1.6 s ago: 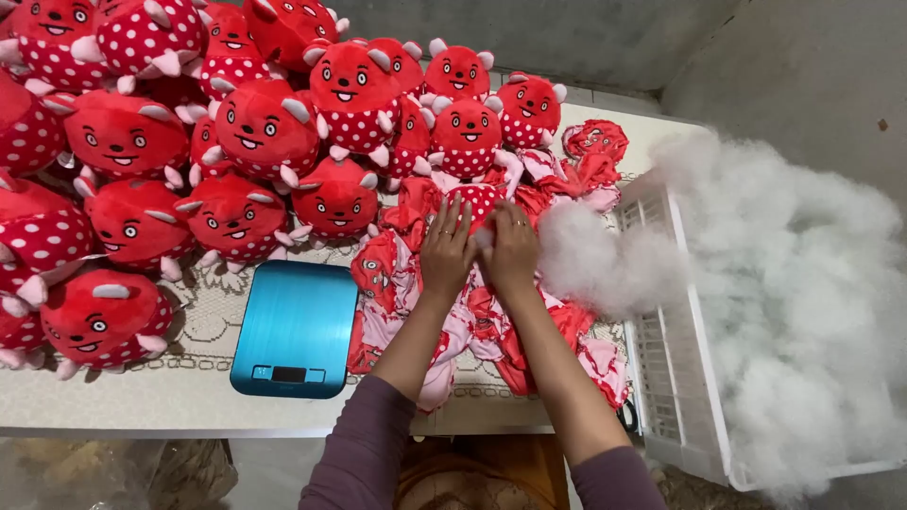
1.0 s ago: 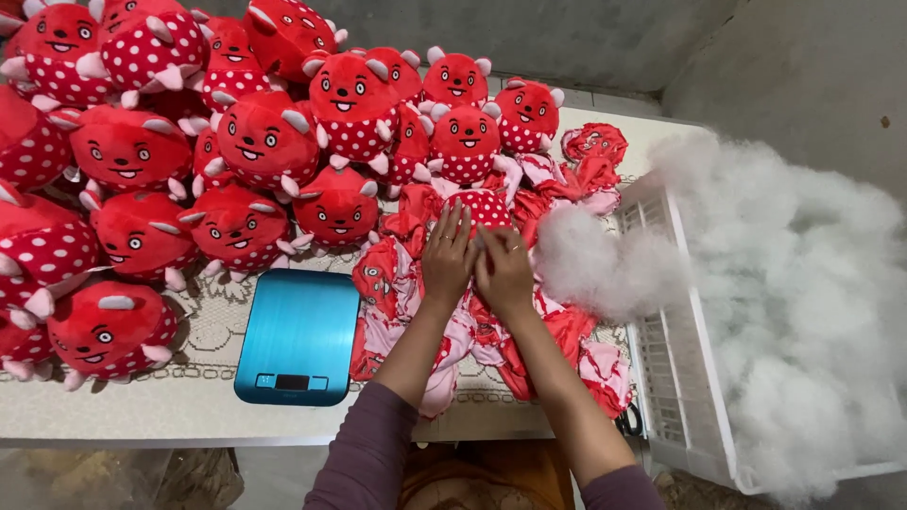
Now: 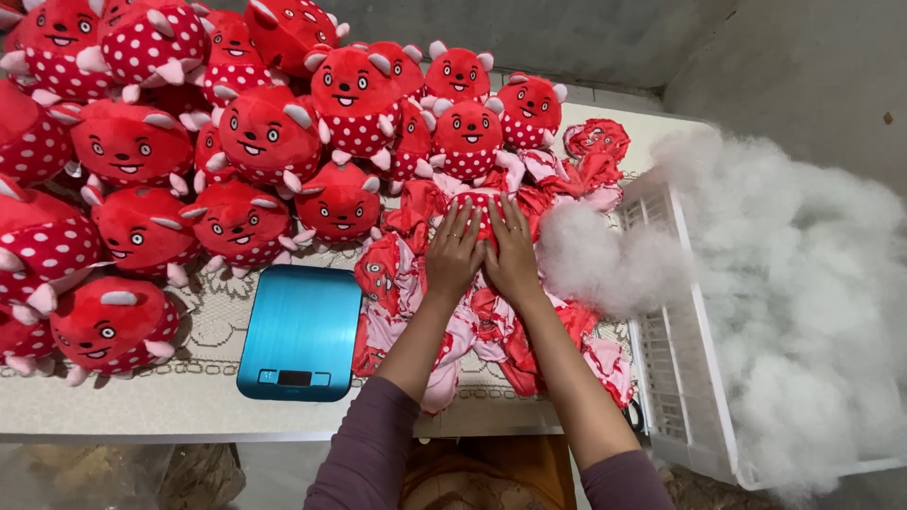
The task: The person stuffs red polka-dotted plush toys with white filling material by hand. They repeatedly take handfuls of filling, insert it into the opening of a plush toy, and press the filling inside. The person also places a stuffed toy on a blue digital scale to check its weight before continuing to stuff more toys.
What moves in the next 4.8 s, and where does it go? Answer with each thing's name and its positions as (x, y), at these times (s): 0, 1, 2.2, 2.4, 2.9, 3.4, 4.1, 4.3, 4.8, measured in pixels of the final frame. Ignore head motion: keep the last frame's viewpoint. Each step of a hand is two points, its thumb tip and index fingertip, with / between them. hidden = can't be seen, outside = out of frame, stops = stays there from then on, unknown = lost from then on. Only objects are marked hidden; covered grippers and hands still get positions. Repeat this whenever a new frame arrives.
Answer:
left hand: (480, 238)/(481, 209) (467, 213)/(480, 186) (470, 219)/(482, 199) (455, 233)/(484, 198) (460, 233)/(482, 186) (450, 227)/(467, 194) (454, 234)/(455, 195) (447, 232)/(447, 194) (459, 230)/(452, 191)
right hand: (486, 242)/(487, 201) (473, 252)/(470, 203) (479, 249)/(480, 205) (470, 245)/(476, 209) (493, 242)/(485, 223) (484, 236)/(480, 212) (482, 229)/(487, 211) (481, 226)/(498, 200) (481, 230)/(494, 210)

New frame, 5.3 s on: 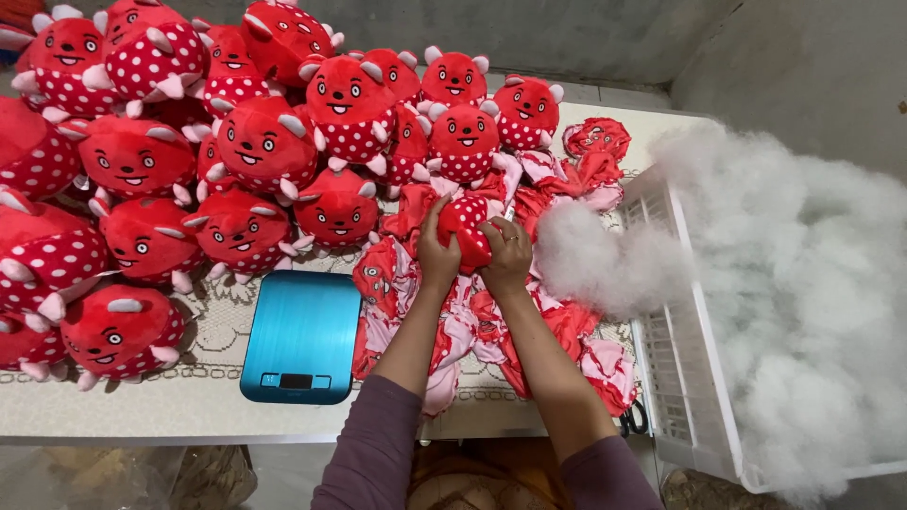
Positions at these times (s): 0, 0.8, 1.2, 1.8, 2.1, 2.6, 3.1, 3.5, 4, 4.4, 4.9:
left hand: (452, 235)/(449, 195) (453, 235)/(445, 198) (442, 243)/(440, 208) (451, 235)/(448, 201) (448, 235)/(439, 202) (474, 241)/(435, 196) (481, 235)/(478, 206) (448, 235)/(454, 204) (472, 233)/(470, 207) stops
right hand: (478, 237)/(479, 223) (477, 235)/(474, 222) (475, 230)/(469, 215) (463, 236)/(464, 215) (460, 241)/(461, 217) (487, 234)/(490, 208) (477, 233)/(481, 207) (469, 243)/(463, 229) (474, 231)/(474, 218) stops

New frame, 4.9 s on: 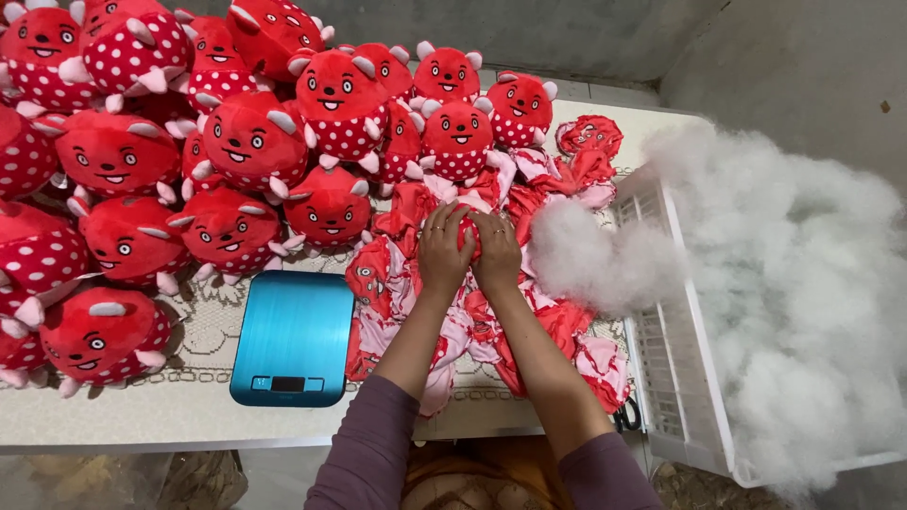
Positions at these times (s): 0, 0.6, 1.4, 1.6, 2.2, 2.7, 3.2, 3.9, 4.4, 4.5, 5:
clump of white filling: (571, 246) (584, 251) (597, 261) (598, 261) (596, 259) (602, 263) (599, 260) (601, 268) (602, 262) (610, 269) (603, 267)
left hand: (469, 228)/(467, 208) (495, 224)/(510, 194) (521, 232)/(525, 226) (521, 235)/(530, 222) (520, 232)/(521, 225) (527, 237)/(530, 230) (513, 229)/(513, 231) (524, 237)/(526, 226) (513, 230)/(513, 229) (501, 223)/(501, 224) (509, 231)/(493, 212)
right hand: (472, 228)/(471, 213) (526, 233)/(571, 182) (540, 258)/(551, 237) (542, 252)/(555, 234) (536, 264)/(548, 226) (535, 249)/(538, 220) (554, 248)/(554, 238) (535, 242)/(540, 204) (548, 231)/(547, 231) (560, 244)/(562, 224) (520, 229)/(528, 201)

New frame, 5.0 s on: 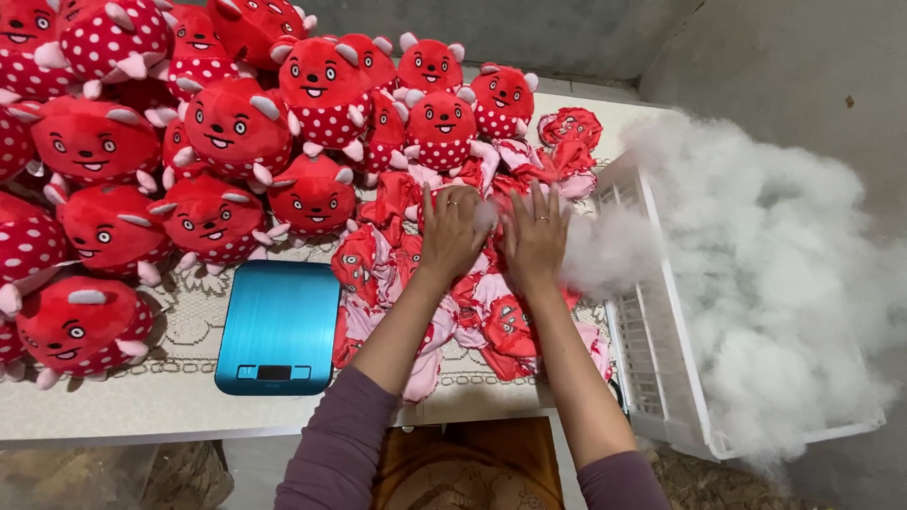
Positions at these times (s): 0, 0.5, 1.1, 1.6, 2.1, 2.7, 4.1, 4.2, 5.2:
red polka-dotted plush toy: (453, 217) (459, 217) (457, 206) stops
clump of white filling: (584, 252) (563, 240) (552, 238) stops
small tuft of white filling: (485, 215) (497, 203) (469, 232) (467, 220) (465, 222) hidden hidden hidden hidden
left hand: (493, 218)/(477, 199) (468, 235)/(466, 195) (454, 221)/(438, 177) (460, 213)/(459, 185) (455, 213)/(453, 183) (453, 210)/(452, 181) (458, 211)/(453, 182) (460, 212)/(453, 182) (456, 223)/(455, 192)
right hand: (504, 216)/(511, 189) (497, 213)/(492, 191) (464, 239)/(463, 228) (467, 217)/(470, 182) (463, 224)/(469, 187) (458, 204)/(456, 176) (466, 215)/(459, 176) stops

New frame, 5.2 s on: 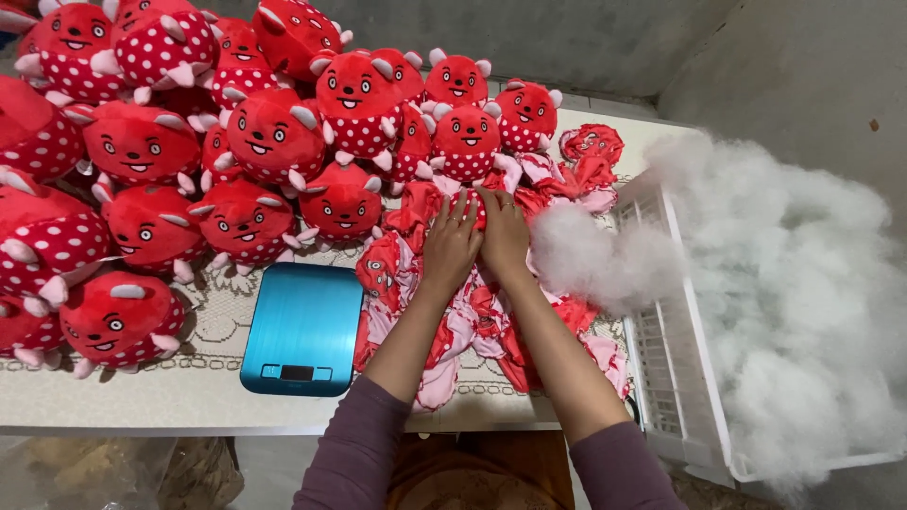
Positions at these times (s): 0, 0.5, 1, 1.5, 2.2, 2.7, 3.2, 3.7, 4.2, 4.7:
red polka-dotted plush toy: (476, 214) (475, 214) (474, 231) stops
left hand: (478, 232)/(478, 202) (466, 239)/(474, 189) (463, 238)/(465, 206) (459, 236)/(467, 231) (459, 233)/(460, 211) (459, 233)/(459, 216) (468, 242)/(467, 225) (473, 246)/(468, 230) (473, 243)/(474, 224) (468, 239)/(476, 223)
right hand: (485, 230)/(477, 187) (475, 236)/(475, 191) (488, 231)/(483, 217) (475, 235)/(475, 230) (489, 234)/(489, 227) (481, 232)/(499, 214) (470, 240)/(500, 219) (479, 237)/(489, 225) (461, 268)/(486, 241) (476, 245)/(483, 231)

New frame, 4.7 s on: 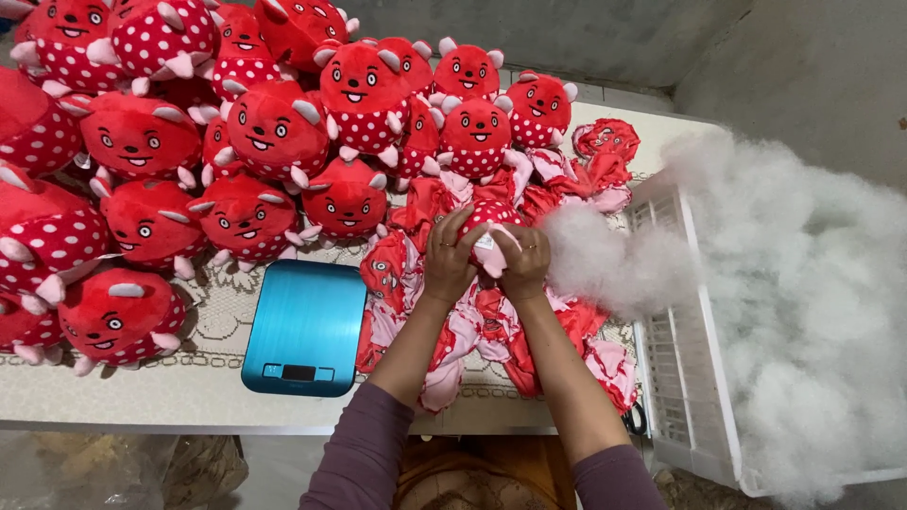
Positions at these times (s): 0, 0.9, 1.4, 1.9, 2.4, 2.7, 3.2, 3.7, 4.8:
red polka-dotted plush toy: (488, 237) (488, 233) (489, 233) (489, 225) (484, 229) (487, 228) (483, 234) (486, 236) (420, 206)
left hand: (477, 238)/(486, 223) (489, 250)/(493, 227) (480, 242)/(483, 234) (488, 250)/(481, 218) (466, 237)/(473, 223) (471, 241)/(487, 223) (466, 236)/(474, 215) (472, 236)/(473, 209) (423, 232)/(392, 197)
right hand: (485, 245)/(493, 231) (476, 258)/(491, 231) (492, 242)/(490, 234) (478, 254)/(497, 228) (470, 258)/(486, 229) (469, 261)/(489, 229) (483, 252)/(494, 230) (492, 243)/(505, 226) (430, 204)/(478, 175)

